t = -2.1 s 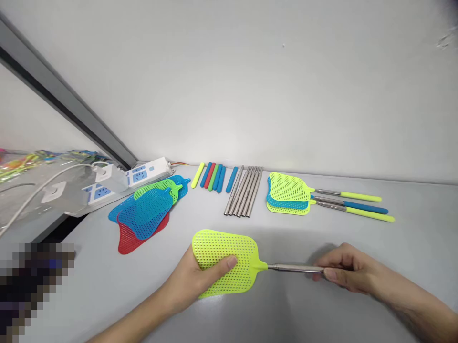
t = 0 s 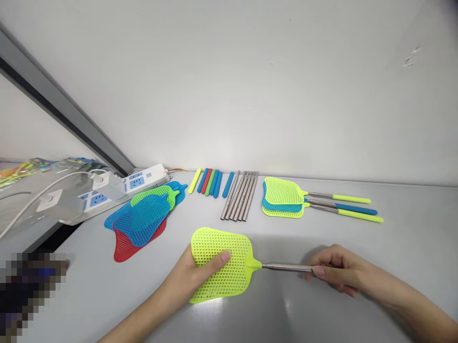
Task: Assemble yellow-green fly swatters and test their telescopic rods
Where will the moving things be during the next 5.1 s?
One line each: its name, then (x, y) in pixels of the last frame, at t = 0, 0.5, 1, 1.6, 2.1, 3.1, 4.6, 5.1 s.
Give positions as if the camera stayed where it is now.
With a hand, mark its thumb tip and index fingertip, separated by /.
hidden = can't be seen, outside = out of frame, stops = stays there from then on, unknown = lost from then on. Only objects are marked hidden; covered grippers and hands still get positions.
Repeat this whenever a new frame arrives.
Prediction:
yellow-green mesh swatter head: (222, 264) (221, 265) (219, 264) (217, 256) (217, 254) (221, 240) (223, 235) (232, 207)
telescopic metal rod: (297, 268) (297, 269) (297, 268) (293, 265) (292, 264) (293, 256) (293, 253) (308, 244)
yellow-green handle grip: (195, 180) (195, 180) (195, 180) (195, 180) (195, 180) (195, 180) (179, 189) (158, 190)
left hand: (233, 250)/(231, 245) (236, 261)/(234, 256) (235, 262)/(233, 260) (216, 234)/(225, 236) (213, 229)/(221, 230) (194, 213)/(196, 194) (183, 206)/(172, 178) (178, 206)/(149, 182)
right hand: (313, 269)/(308, 281) (315, 271)/(308, 283) (314, 271)/(309, 284) (312, 269)/(304, 281) (312, 268)/(316, 287) (312, 258)/(317, 281) (311, 256)/(307, 274) (318, 240)/(311, 261)

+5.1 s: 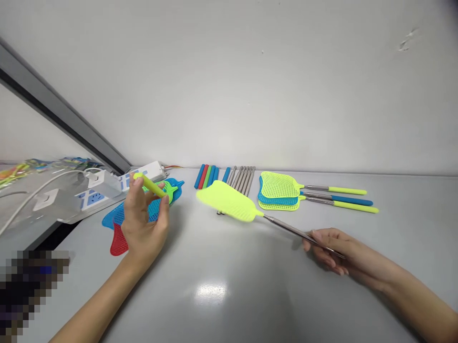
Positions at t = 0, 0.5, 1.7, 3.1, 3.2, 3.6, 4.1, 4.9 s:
yellow-green mesh swatter head: (228, 202) (307, 134) (370, 205) (375, 204) (374, 204) (374, 204) (372, 202) (369, 190)
telescopic metal rod: (302, 235) (321, 223) (296, 204) (296, 211) (296, 211) (296, 211) (296, 211) (296, 219)
yellow-green handle grip: (150, 186) hidden (243, 226) (241, 226) (240, 224) (238, 216) (237, 215) (251, 236)
right hand: (312, 231)/(305, 252) (321, 229)/(316, 238) (287, 199)/(278, 200) (289, 199)/(279, 212) (289, 200)/(279, 212) (289, 199)/(281, 211) (290, 199)/(280, 212) (276, 215)/(268, 229)

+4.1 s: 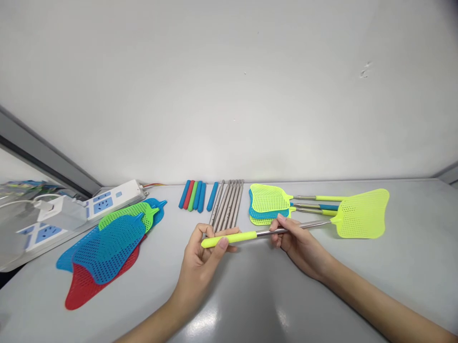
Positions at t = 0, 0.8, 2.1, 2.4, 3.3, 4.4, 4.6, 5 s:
yellow-green mesh swatter head: (362, 214) (357, 202) (435, 257) (404, 247) (381, 273) (374, 275) (369, 259) (370, 257)
telescopic metal rod: (291, 228) (291, 237) (303, 284) (293, 293) (285, 294) (281, 310) (281, 304) (291, 333)
yellow-green handle grip: (229, 239) (246, 262) (263, 312) (263, 325) (245, 317) (255, 326) (259, 334) outside
left hand: (227, 240)/(213, 242) (251, 275)/(264, 248) (275, 333)/(285, 307) outside/(290, 309) (265, 327)/(255, 320) (269, 339)/(260, 335) outside outside
right hand: (283, 215)/(275, 230) (271, 234)/(264, 251) (272, 277)/(245, 273) (272, 286)/(250, 287) (291, 263)/(274, 297) (271, 285)/(292, 340) (282, 269)/(278, 316) (339, 256)/(295, 270)

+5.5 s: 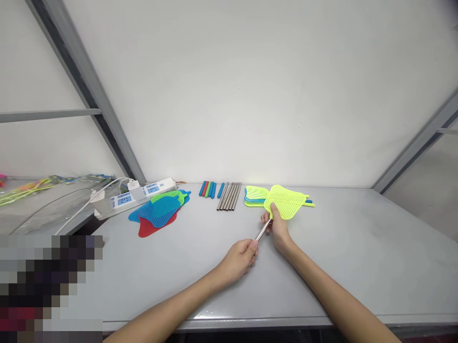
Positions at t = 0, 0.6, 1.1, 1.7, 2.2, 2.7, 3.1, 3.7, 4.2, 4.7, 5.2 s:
yellow-green mesh swatter head: (285, 202) (279, 204) (281, 205) (284, 200) (295, 196) (293, 200) (285, 200) (284, 197) (284, 197) (280, 200) (277, 202)
yellow-green handle grip: (243, 255) (242, 270) (243, 270) (244, 263) (250, 250) (252, 244) (255, 249) (253, 259) (249, 262) (249, 265) (250, 270)
left hand: (258, 240)/(256, 256) (259, 241)/(257, 257) (258, 237)/(258, 252) (257, 232)/(260, 248) (256, 237)/(263, 252) (258, 237)/(255, 256) (258, 236)/(255, 257) (260, 240)/(263, 257) (260, 241)/(267, 252) (260, 241)/(265, 256) (262, 240)/(266, 261)
right hand: (272, 204)/(267, 221) (266, 207)/(268, 227) (269, 208)/(270, 230) (270, 203)/(271, 226) (277, 200)/(277, 219) (272, 204)/(276, 224) (267, 208)/(274, 225) (267, 206)/(272, 224) (267, 205)/(269, 224) (266, 206)/(267, 225) (263, 208)/(265, 227)

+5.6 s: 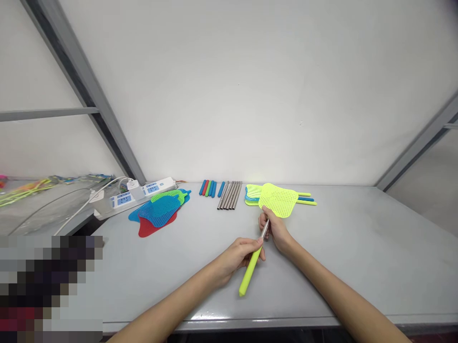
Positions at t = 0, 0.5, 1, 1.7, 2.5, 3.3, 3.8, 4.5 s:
yellow-green mesh swatter head: (278, 200) (281, 200) (280, 201) (279, 202) (278, 201) (273, 198) (268, 205) (269, 206)
telescopic metal rod: (263, 236) (262, 234) (262, 234) (261, 233) (262, 233) (257, 232) (252, 234) (249, 239)
yellow-green handle grip: (250, 270) (247, 263) (246, 264) (246, 262) (248, 262) (245, 264) (235, 265) (231, 268)
left hand: (262, 237)/(266, 260) (256, 232)/(263, 256) (259, 235)/(263, 257) (255, 231)/(260, 254) (260, 236)/(265, 255) (257, 234)/(261, 246) (251, 227)/(256, 242) (252, 227)/(253, 243)
right hand: (264, 206)/(265, 226) (265, 205)/(266, 224) (264, 206)/(264, 224) (263, 206)/(266, 222) (265, 206)/(271, 220) (262, 209)/(266, 221) (255, 215)/(266, 228) (252, 218)/(262, 229)

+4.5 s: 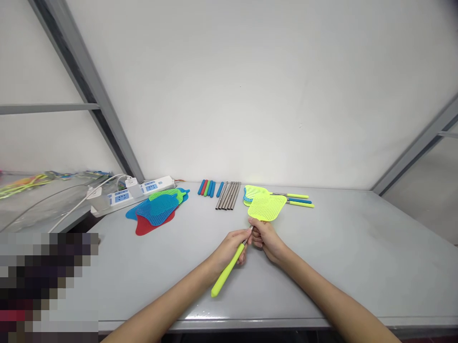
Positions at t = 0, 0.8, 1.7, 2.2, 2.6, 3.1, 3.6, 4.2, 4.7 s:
yellow-green mesh swatter head: (267, 208) (213, 196) (197, 224) (200, 225) (205, 226) (209, 229) stops
telescopic metal rod: (247, 240) (235, 220) (247, 221) (251, 223) (254, 230) (257, 233) (256, 232) stops
yellow-green handle grip: (228, 269) (257, 241) (271, 221) (276, 223) (282, 232) (287, 236) (284, 235) (283, 233) (281, 232)
left hand: (250, 228)/(251, 244) (236, 215)/(238, 218) (228, 215)/(241, 225) (230, 216)/(234, 232) (241, 221)/(239, 243) (242, 224)/(248, 250) (241, 226)/(249, 249) (241, 224)/(250, 246) (242, 224)/(250, 245)
right hand: (250, 219)/(260, 231) (244, 226)/(246, 236) (258, 223)/(251, 219) (262, 222)/(257, 221) (247, 225)/(247, 235) (244, 228)/(249, 243) (244, 228)/(251, 242) (244, 228)/(252, 243) (244, 227)/(249, 239)

